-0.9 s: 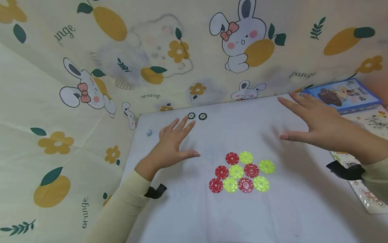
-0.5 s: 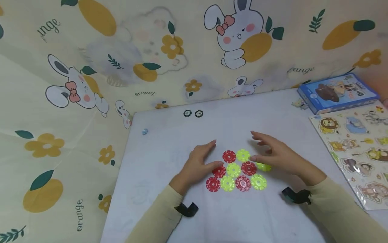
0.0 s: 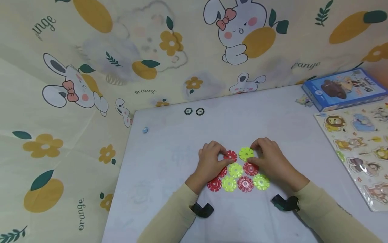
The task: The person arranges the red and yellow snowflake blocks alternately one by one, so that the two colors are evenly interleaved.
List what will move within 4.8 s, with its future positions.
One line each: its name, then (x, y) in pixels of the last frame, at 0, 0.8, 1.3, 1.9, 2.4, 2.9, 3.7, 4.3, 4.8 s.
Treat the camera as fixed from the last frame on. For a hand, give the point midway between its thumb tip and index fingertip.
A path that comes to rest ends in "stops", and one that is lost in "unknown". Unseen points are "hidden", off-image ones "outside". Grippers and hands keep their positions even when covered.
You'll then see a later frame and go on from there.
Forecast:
red snowflake disc: (230, 157) (184, 141) (184, 139) (185, 139) (184, 139) (182, 139) stops
yellow snowflake disc: (246, 154) (223, 147) (205, 141) (195, 138) stops
red snowflake disc: (222, 172) (222, 172) (222, 172) (222, 172) (222, 172) (222, 172) (216, 158) (206, 140) (204, 136)
left hand: (234, 155) (184, 139) (188, 143) (190, 144) (189, 143) (199, 146) stops
right hand: (252, 155) (227, 143) (211, 149) (200, 151) (199, 151) (218, 142) (218, 156) (211, 152) (209, 151)

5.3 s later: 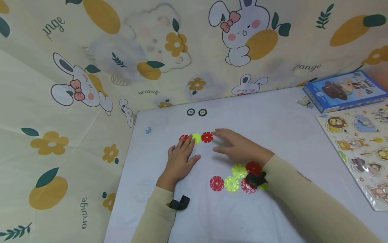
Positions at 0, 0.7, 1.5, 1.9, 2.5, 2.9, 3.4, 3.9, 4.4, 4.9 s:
yellow snowflake disc: hidden (269, 164) (233, 141) (223, 137) (218, 136) stops
red snowflake disc: (253, 168) (253, 168) (253, 168) (253, 168) (253, 168) (253, 168) (253, 168) (255, 167) (240, 138) (233, 133)
right hand: (217, 142) (269, 160) (235, 137) (227, 146) (221, 149) (221, 145) (258, 149) (254, 164) (244, 136) (236, 146)

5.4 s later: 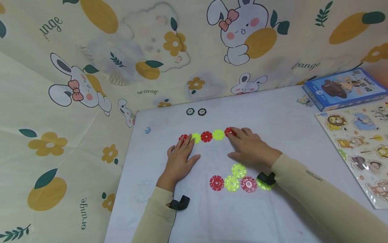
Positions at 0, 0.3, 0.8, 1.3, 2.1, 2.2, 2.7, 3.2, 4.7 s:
yellow snowflake disc: (264, 182) (264, 182) (264, 182) (266, 182) (246, 130) (245, 129) stops
red snowflake disc: (249, 184) (249, 184) (249, 184) (249, 184) (249, 184) (249, 184) (249, 184) (249, 184) (261, 127)
right hand: (232, 146) (230, 146) (250, 138) (267, 182) (252, 128) (250, 130) (243, 140) (247, 137) (268, 124)

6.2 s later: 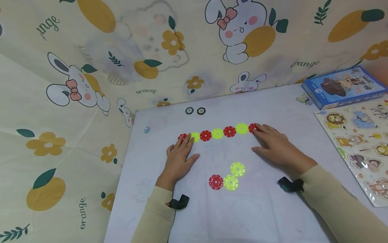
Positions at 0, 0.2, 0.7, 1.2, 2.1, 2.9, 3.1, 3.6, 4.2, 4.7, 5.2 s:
yellow snowflake disc: (238, 169) (238, 169) (238, 169) (238, 169) (250, 149) (268, 126) stops
red snowflake disc: (216, 182) (216, 182) (216, 182) (216, 182) (216, 182) (216, 182) (216, 182) (216, 182) (215, 183) (222, 171) (271, 132)
right hand: (256, 141) (256, 140) (256, 140) (251, 143) (255, 145) (269, 134) (269, 134) (262, 135) (213, 184) (220, 172) (274, 128)

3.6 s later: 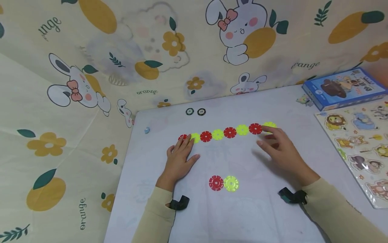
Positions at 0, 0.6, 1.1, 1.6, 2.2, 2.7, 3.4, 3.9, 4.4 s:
red snowflake disc: (216, 183) (216, 184) (223, 172) (272, 133) (287, 126) stops
yellow snowflake disc: (231, 183) (231, 183) (231, 183) (231, 183) (231, 183) (231, 183) (231, 183) (232, 189) (250, 159)
right hand: (262, 136) (214, 185) (220, 173) (274, 129) (289, 127) (283, 134) (264, 137) (232, 189) (254, 156)

